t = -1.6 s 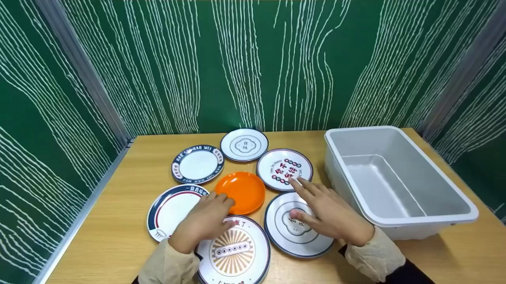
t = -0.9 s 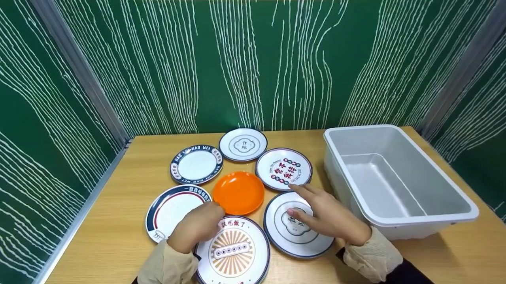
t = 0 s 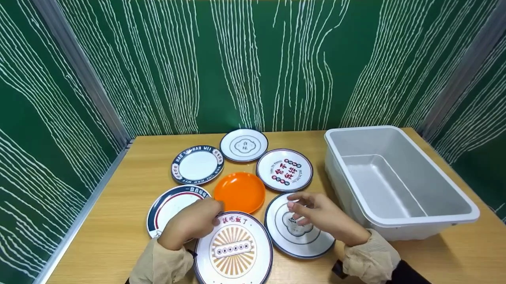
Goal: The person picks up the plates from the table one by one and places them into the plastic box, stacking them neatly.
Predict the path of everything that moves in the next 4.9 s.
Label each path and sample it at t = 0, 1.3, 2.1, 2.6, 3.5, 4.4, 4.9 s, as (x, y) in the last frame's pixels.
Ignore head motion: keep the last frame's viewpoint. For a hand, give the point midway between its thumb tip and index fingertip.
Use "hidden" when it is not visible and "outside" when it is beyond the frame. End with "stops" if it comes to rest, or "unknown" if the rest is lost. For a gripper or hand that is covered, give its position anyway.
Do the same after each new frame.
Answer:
white plate with orange sunburst pattern: (233, 249) (245, 212) (282, 184) (357, 147) (386, 145) (395, 158) (384, 166)
left hand: (231, 218) (229, 190) (232, 180) (199, 174) (179, 193) (172, 199) (172, 200)
right hand: (298, 199) (287, 214) (333, 183) (411, 153) (430, 149) (440, 160) (423, 167)

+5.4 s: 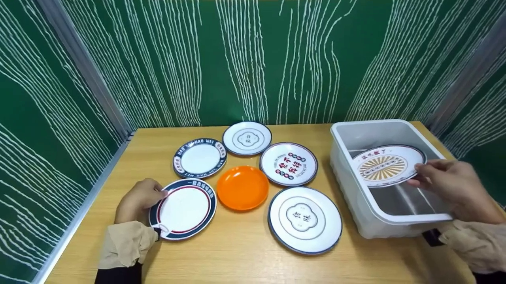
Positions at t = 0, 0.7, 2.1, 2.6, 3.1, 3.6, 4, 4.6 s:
white plate with orange sunburst pattern: (386, 166) (384, 174) (379, 182) (390, 193) stops
plate with navy rim and red ring: (183, 209) (183, 209) (183, 209) (183, 209) (192, 189) (225, 165) (248, 165) (268, 174)
left hand: (175, 193) (175, 191) (170, 199) (169, 195) (175, 173) (201, 159) (219, 163) (238, 171)
right hand: (429, 163) (416, 173) (412, 171) (417, 156) (382, 150) (333, 154) (306, 164) (308, 168)

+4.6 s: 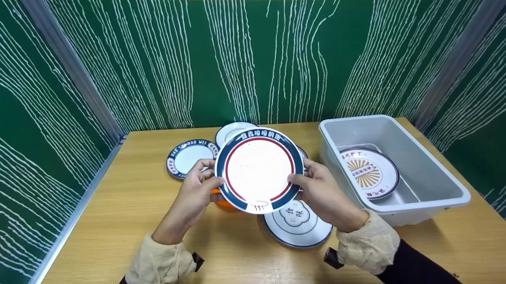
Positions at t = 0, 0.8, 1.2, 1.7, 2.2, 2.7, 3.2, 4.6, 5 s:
plate with navy rim and red ring: (259, 170) (313, 150) (350, 142) (389, 143) (388, 153) (379, 162) (376, 168) (374, 175) (381, 185)
left hand: (231, 169) (204, 163) (191, 166) (182, 169) stops
right hand: (298, 164) (356, 147) (394, 139) (432, 135) (423, 142) (405, 150) (400, 158) (394, 162) (403, 152)

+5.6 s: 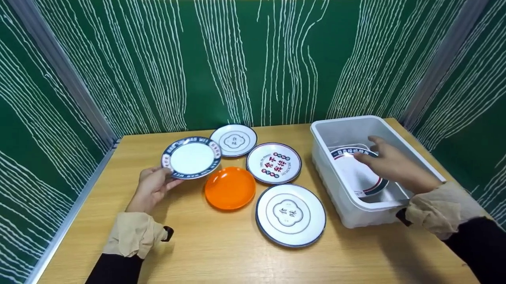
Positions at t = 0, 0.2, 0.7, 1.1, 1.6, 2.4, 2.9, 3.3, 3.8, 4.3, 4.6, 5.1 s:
blue-rimmed HAO SHI HAO WEI plate: (191, 158) (201, 154) (228, 154) (248, 164) (269, 179) (293, 171) (328, 154) (357, 143) (380, 145) (375, 154) (370, 159) (365, 168)
left hand: (177, 166) (188, 163) (209, 161) (225, 167) (243, 179) (243, 183) (231, 184) (214, 181) (213, 182) (217, 186) (220, 190) (221, 191)
right hand: (371, 142) (362, 140) (343, 143) (323, 149) (306, 166) (333, 155) (370, 141) (402, 134) (423, 140) (418, 144) (407, 150) (395, 162)

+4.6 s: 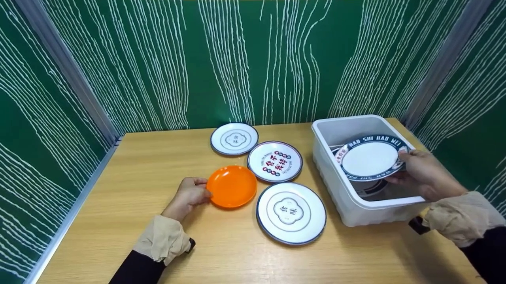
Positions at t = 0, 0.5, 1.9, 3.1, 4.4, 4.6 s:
blue-rimmed HAO SHI HAO WEI plate: (371, 158) (366, 166) (360, 170) (365, 174) stops
small orange plate: (232, 186) (234, 186) (235, 187) (252, 175) (290, 179) (293, 178)
left hand: (221, 188) (222, 189) (222, 189) (232, 175) (266, 176) (267, 175)
right hand: (409, 149) (396, 161) (390, 157) (370, 151) (317, 165) (321, 163)

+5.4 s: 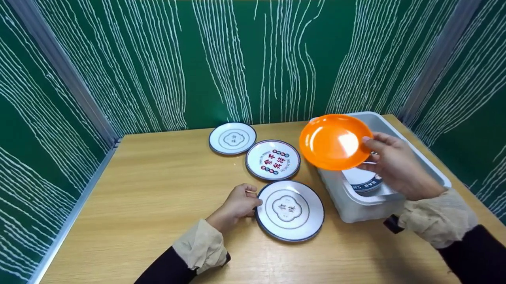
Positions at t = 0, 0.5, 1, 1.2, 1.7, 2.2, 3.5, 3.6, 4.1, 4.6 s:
small orange plate: (336, 142) (366, 137) (369, 145) (369, 150) (362, 165) (362, 167) (351, 166) stops
large white plate with flower outline: (289, 210) (289, 210) (289, 210) (289, 210) (289, 210) (289, 210) (283, 206) (280, 199) (281, 163) (294, 153)
left hand: (271, 194) (271, 200) (271, 200) (271, 201) (272, 200) (272, 200) (267, 189) (262, 184) (257, 162) (271, 161)
right hand: (369, 134) (400, 126) (400, 136) (395, 142) (387, 154) (394, 158) (377, 153) (377, 151) (364, 138) (339, 143)

